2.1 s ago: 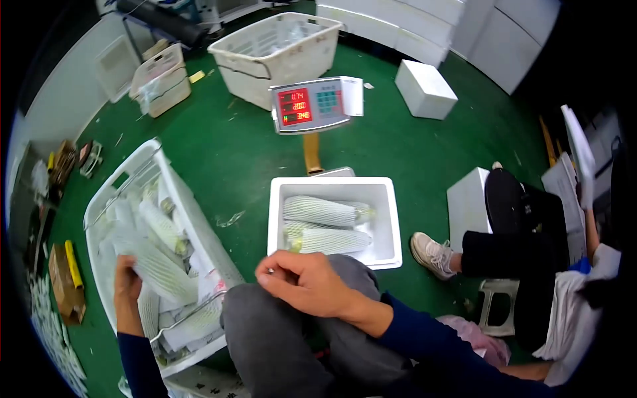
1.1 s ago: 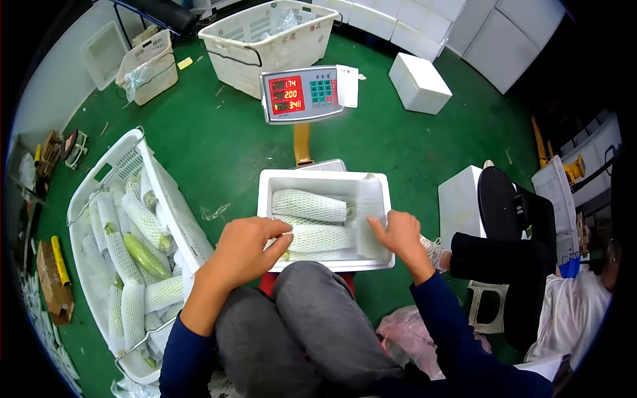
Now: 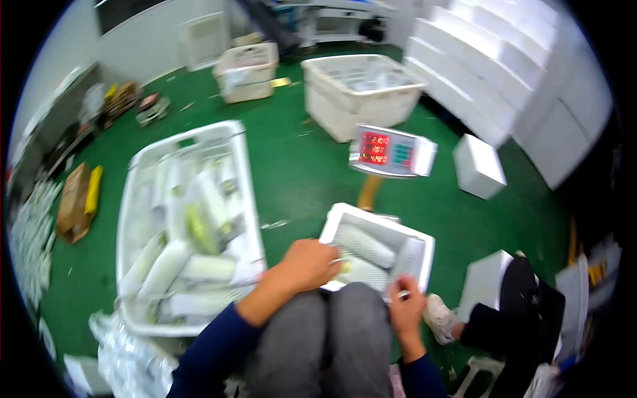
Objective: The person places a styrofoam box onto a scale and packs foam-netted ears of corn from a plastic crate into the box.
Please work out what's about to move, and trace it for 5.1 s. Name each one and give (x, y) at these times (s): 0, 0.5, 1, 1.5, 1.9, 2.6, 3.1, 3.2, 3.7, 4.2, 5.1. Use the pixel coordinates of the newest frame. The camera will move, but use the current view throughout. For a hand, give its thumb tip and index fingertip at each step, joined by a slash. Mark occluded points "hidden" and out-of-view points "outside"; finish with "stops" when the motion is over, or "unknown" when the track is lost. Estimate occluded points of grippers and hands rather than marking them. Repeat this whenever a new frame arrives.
foam-netted ear of corn: (406, 265) (402, 259) (403, 256) (407, 294) (368, 296) (412, 303) (366, 312) (364, 313) (361, 314) (356, 315) (364, 310)
foam-netted ear of corn: (212, 202) (212, 202) (212, 202) (213, 194) (220, 189) (399, 272) stops
left hand: (340, 265)/(333, 261) (220, 247)/(216, 239) (189, 276)/(180, 257) (228, 200)/(206, 202) (200, 193)/(218, 191) (385, 253)/(377, 251) (330, 263)/(333, 269) (330, 264)/(334, 270) (332, 263)/(336, 270) (228, 220)/(233, 224) (232, 215)/(228, 213)
right hand: (395, 285)/(400, 282) (396, 264)/(417, 253) (396, 265)/(417, 250) (404, 294)/(437, 254) (398, 302)/(386, 260) (403, 344)/(380, 287) (358, 334)/(337, 295) (357, 333)/(334, 293) (357, 332)/(334, 288) (370, 326)/(350, 283) (353, 333)/(335, 273)

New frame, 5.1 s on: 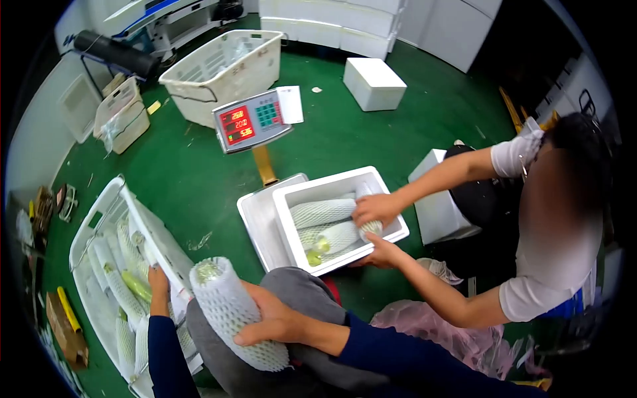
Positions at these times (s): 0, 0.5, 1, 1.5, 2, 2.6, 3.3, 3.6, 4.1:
right hand: (241, 339)/(209, 283) (250, 332)/(214, 281) stops

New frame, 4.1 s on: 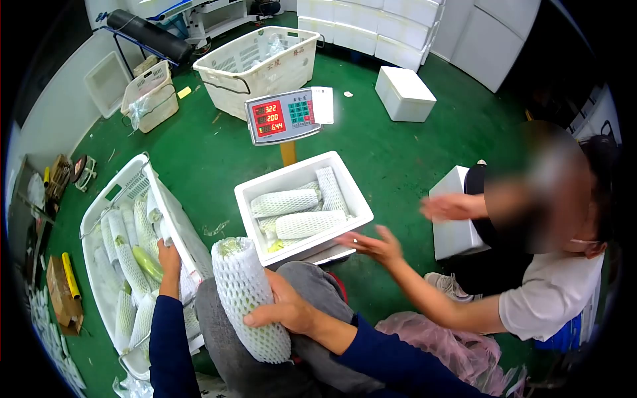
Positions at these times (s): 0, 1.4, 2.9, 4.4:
foam-netted ear of corn: (250, 299) (248, 291) (288, 287) (268, 310)
foam-netted ear of corn: hidden hidden (274, 195) (227, 246)
left hand: (173, 238)/(163, 237) (133, 254)/(119, 249) (268, 205)/(262, 165) (210, 259)/(212, 257)
right hand: (249, 319)/(227, 270) (250, 298)/(245, 259) (292, 316)/(264, 273) (278, 315)/(250, 279)

